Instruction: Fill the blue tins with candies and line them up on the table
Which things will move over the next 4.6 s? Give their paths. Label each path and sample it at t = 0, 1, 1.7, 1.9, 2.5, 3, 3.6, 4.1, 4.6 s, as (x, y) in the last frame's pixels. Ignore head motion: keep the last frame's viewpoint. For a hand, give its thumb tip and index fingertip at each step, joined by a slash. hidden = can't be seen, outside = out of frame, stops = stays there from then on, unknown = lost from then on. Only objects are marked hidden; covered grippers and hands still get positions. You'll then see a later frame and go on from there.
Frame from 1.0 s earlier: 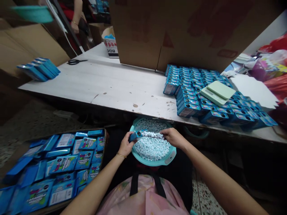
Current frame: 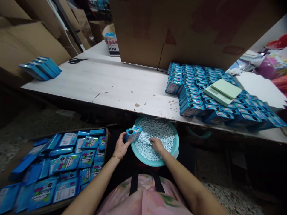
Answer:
long metal scoop: (148, 141) (152, 136) (148, 141) (153, 137) (153, 136) (174, 132) (167, 143) (157, 150) (165, 145)
blue candy tin: (133, 134) (139, 137) (132, 134) (133, 133) (139, 138) (160, 109) (175, 93) stops
left hand: (132, 139)/(128, 132) (139, 141)/(139, 134) (132, 138)/(127, 132) (132, 138)/(128, 132) (139, 141)/(139, 134) (156, 113)/(155, 107) (110, 116)/(105, 111) (100, 174)/(94, 166) (88, 173)/(91, 158)
right hand: (152, 142)/(148, 141) (163, 135)/(160, 136) (155, 143)/(151, 141) (162, 140)/(157, 138) (164, 136)/(160, 136) (186, 137)/(180, 134) (174, 149)/(170, 146) (162, 154)/(161, 151) (173, 148)/(169, 145)

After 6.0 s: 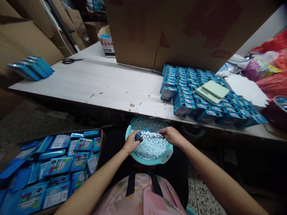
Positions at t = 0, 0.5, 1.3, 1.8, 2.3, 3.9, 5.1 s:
long metal scoop: (153, 135) (152, 133) (150, 139) (148, 137) (151, 143) (149, 143) (150, 136)
blue candy tin: (139, 136) (140, 135) (127, 133) (139, 137) (131, 135) (131, 135) (138, 137)
left hand: (141, 140)/(141, 131) (139, 139)/(140, 131) (129, 137)/(126, 130) (137, 141)/(140, 133) (132, 139)/(130, 132) (132, 139)/(131, 132) (137, 141)/(138, 133)
right hand: (163, 134)/(158, 135) (162, 132)/(159, 132) (158, 141)/(152, 138) (158, 135)/(154, 137) (158, 142)/(155, 143) (154, 144)/(149, 143) (163, 136)/(158, 137)

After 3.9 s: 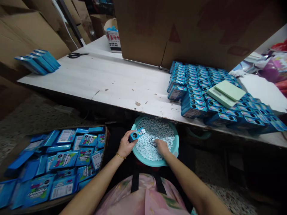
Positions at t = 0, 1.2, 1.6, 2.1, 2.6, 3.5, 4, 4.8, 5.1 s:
long metal scoop: (153, 144) (157, 138) (168, 141) (154, 147) (159, 142) (167, 144) (165, 146) (155, 150) (160, 147)
blue candy tin: (137, 135) (143, 138) (143, 138) (141, 138) (140, 138) (149, 119) (178, 97) stops
blue candy tin: (98, 159) (98, 159) (98, 159) (98, 159) (98, 159) hidden hidden hidden (73, 167)
left hand: (137, 139)/(136, 132) (142, 141)/(144, 134) (142, 142)/(143, 134) (141, 142)/(140, 134) (138, 142)/(140, 134) (151, 123)/(149, 115) (164, 103)/(160, 94) unknown
right hand: (159, 145)/(154, 144) (171, 139)/(166, 140) (180, 144)/(174, 141) (163, 147)/(159, 147) (170, 144)/(163, 143) (179, 148)/(172, 145) (175, 149)/(169, 146) (161, 155)/(160, 154) (165, 151)/(165, 150)

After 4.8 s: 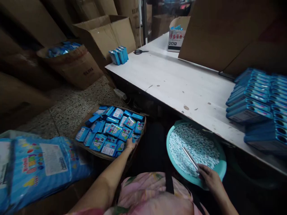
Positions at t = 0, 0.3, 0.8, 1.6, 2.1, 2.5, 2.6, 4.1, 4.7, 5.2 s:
long metal scoop: (191, 159) (198, 159) (192, 151) (207, 152) (215, 154) hidden hidden (184, 147) (206, 151) (210, 152)
blue candy tin: hidden (133, 138) (157, 139) (187, 142) (188, 142) (177, 135) (176, 134) (179, 135) (189, 143) (191, 144)
right hand: (199, 169)/(196, 166) (205, 168)/(202, 165) (198, 156)/(192, 151) (226, 162)/(214, 157) (236, 166)/(224, 162) unknown

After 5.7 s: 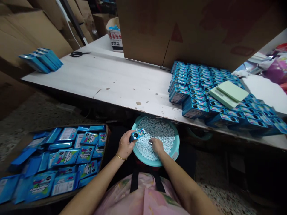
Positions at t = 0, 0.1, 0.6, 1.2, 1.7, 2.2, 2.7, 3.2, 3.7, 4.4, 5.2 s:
long metal scoop: (150, 142) (148, 141) (155, 138) (159, 136) (169, 138) (171, 144) (173, 145) (168, 144) (156, 149) (158, 152) (149, 142)
blue candy tin: (137, 135) (135, 135) (142, 135) (144, 138) (144, 133) (150, 131) (157, 124) (177, 100) stops
blue candy tin: (66, 157) (66, 157) (66, 157) (66, 157) (66, 157) (66, 157) (66, 157) (66, 157) (66, 157) (82, 157) (113, 157)
left hand: (136, 139)/(136, 132) (134, 138)/(133, 131) (141, 139)/(142, 131) (141, 141)/(144, 133) (144, 138)/(142, 131) (152, 135)/(147, 127) (160, 128)/(156, 119) (172, 106)/(166, 92) (89, 165)/(84, 158) (85, 158)/(80, 153) (117, 164)/(116, 148)
right hand: (155, 142)/(152, 143) (153, 142)/(149, 142) (168, 139)/(162, 140) (174, 139)/(167, 138) (180, 142)/(173, 140) (181, 147)/(175, 146) (183, 150)/(177, 147) (178, 150)/(171, 147) (162, 154)/(161, 152) (165, 155)/(162, 152) (153, 141)/(150, 139)

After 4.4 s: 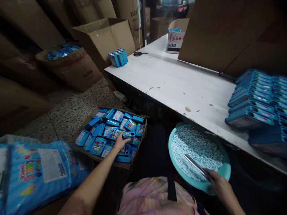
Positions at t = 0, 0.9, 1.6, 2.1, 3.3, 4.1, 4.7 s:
long metal scoop: (197, 167) (188, 151) (217, 155) (221, 155) (210, 151) stops
blue candy tin: (128, 137) (161, 152) (201, 147) (199, 146) (194, 142) (188, 138) (190, 139)
left hand: (130, 139)/(127, 132) (164, 160)/(162, 143) (194, 150)/(201, 142) (192, 149)/(199, 141) (187, 146)/(192, 137) (184, 142)/(185, 133) (185, 143)/(188, 134)
right hand: (207, 175)/(202, 169) (195, 152)/(190, 148) (238, 164)/(226, 161) (240, 162)/(232, 162) (230, 162)/(218, 156) unknown

